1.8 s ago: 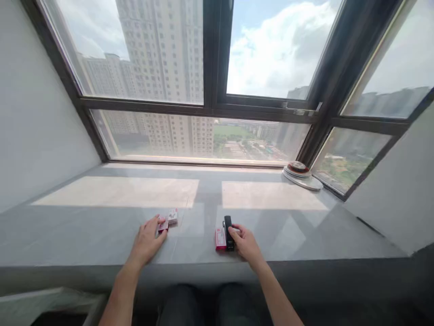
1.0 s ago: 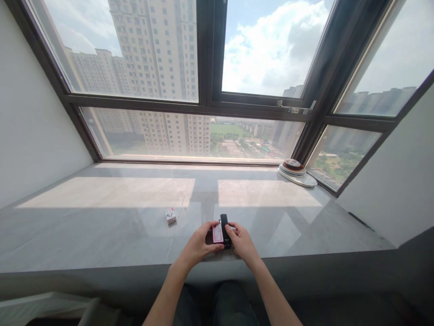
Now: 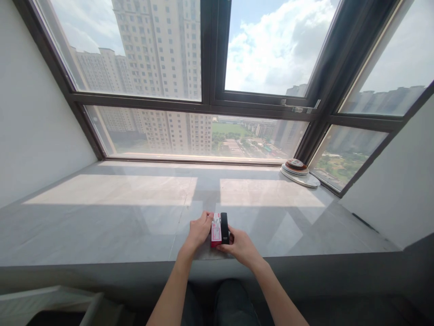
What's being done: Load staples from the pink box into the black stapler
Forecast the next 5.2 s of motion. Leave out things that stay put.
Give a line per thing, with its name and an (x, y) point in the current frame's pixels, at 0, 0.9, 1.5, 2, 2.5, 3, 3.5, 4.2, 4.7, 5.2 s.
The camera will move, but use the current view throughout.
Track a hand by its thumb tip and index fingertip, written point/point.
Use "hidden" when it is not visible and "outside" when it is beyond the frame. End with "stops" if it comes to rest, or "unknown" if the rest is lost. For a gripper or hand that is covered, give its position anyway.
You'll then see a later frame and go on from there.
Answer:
black stapler: (224, 228) (285, 216) (288, 218) stops
pink staple box: (216, 232) (281, 220) stops
pink staple box: (216, 243) (281, 227) stops
pink staple box: (216, 246) (281, 231) stops
small white printed box: (216, 218) (253, 213) (275, 210) stops
left hand: (213, 215)/(214, 219) (275, 206)/(268, 207) (268, 212)/(261, 207) (208, 228)/(211, 219) (209, 231)/(208, 217) unknown
right hand: (219, 248)/(220, 230) (285, 232)/(281, 226) unknown

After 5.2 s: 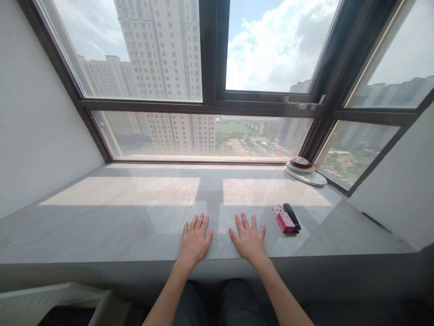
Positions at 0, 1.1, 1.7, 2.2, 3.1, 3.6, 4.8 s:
black stapler: (292, 217) (292, 217) (274, 217) (223, 220) (242, 224) (242, 224) (222, 222)
pink staple box: (286, 220) (286, 220) (268, 220) (210, 222) (183, 213) (174, 231) (170, 235)
pink staple box: (284, 225) (284, 225) (266, 225) (210, 230) (187, 217) stops
pink staple box: (283, 228) (283, 228) (265, 229) (210, 233) (197, 226) stops
small white printed box: (279, 209) (279, 209) (263, 210) (209, 211) (212, 205) stops
left hand: (211, 231)/(210, 217) (212, 230)/(210, 216) (212, 230)/(210, 216) (216, 227)/(204, 213) (187, 215)/(182, 213) (184, 233)/(180, 224) (221, 246)/(220, 232)
right hand: (232, 230)/(238, 216) (248, 221)/(249, 211) (274, 216)/(271, 217) (226, 218)/(225, 217) (246, 222)/(245, 221) (246, 222)/(245, 220) (223, 214)/(223, 214)

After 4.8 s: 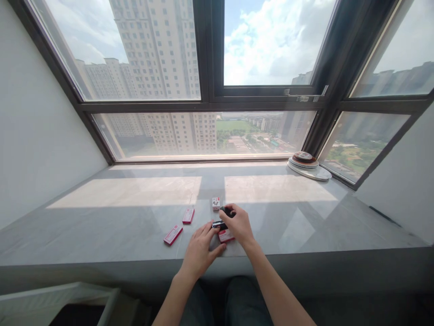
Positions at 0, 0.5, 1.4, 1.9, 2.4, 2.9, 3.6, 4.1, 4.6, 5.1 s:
black stapler: (224, 220) (236, 220) (240, 220) (238, 221) (240, 220) (239, 221) (237, 222) (227, 221) stops
pink staple box: (226, 235) (226, 235) (223, 236) (228, 236) (221, 238) (223, 238) (227, 237) (228, 237) (220, 239) (184, 236)
left hand: (223, 244)/(222, 230) (221, 245)/(220, 235) (219, 244)/(220, 233) (220, 245)/(219, 236) (220, 244)/(219, 234) (219, 243)/(220, 233) (220, 235)/(221, 234) (229, 234)/(223, 234) (221, 241)/(219, 241) (188, 235)/(186, 223)
right hand: (224, 213)/(224, 212) (256, 218)/(255, 225) (222, 221)/(224, 225) (235, 231)/(239, 238) (220, 219)/(220, 224) (219, 237)/(219, 239) (245, 232)/(250, 234) (227, 217)/(232, 213) (221, 224)/(226, 218) (223, 224)/(227, 219)

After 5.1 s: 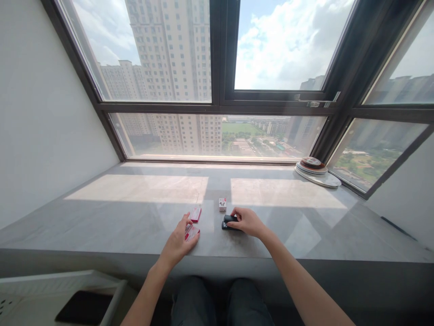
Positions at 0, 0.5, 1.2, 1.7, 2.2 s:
black stapler: (231, 223) (243, 226) (209, 226) (184, 218) (187, 218)
small white printed box: (222, 204) (222, 204) (203, 215) (178, 210) (180, 210)
left hand: (196, 232)/(195, 221) (220, 217)/(213, 203) (203, 230)/(205, 217) (176, 219)/(181, 210) (175, 219)/(179, 209)
right hand: (231, 224)/(234, 219) (239, 219)/(241, 227) (209, 222)/(206, 218) (185, 216)/(184, 214) unknown

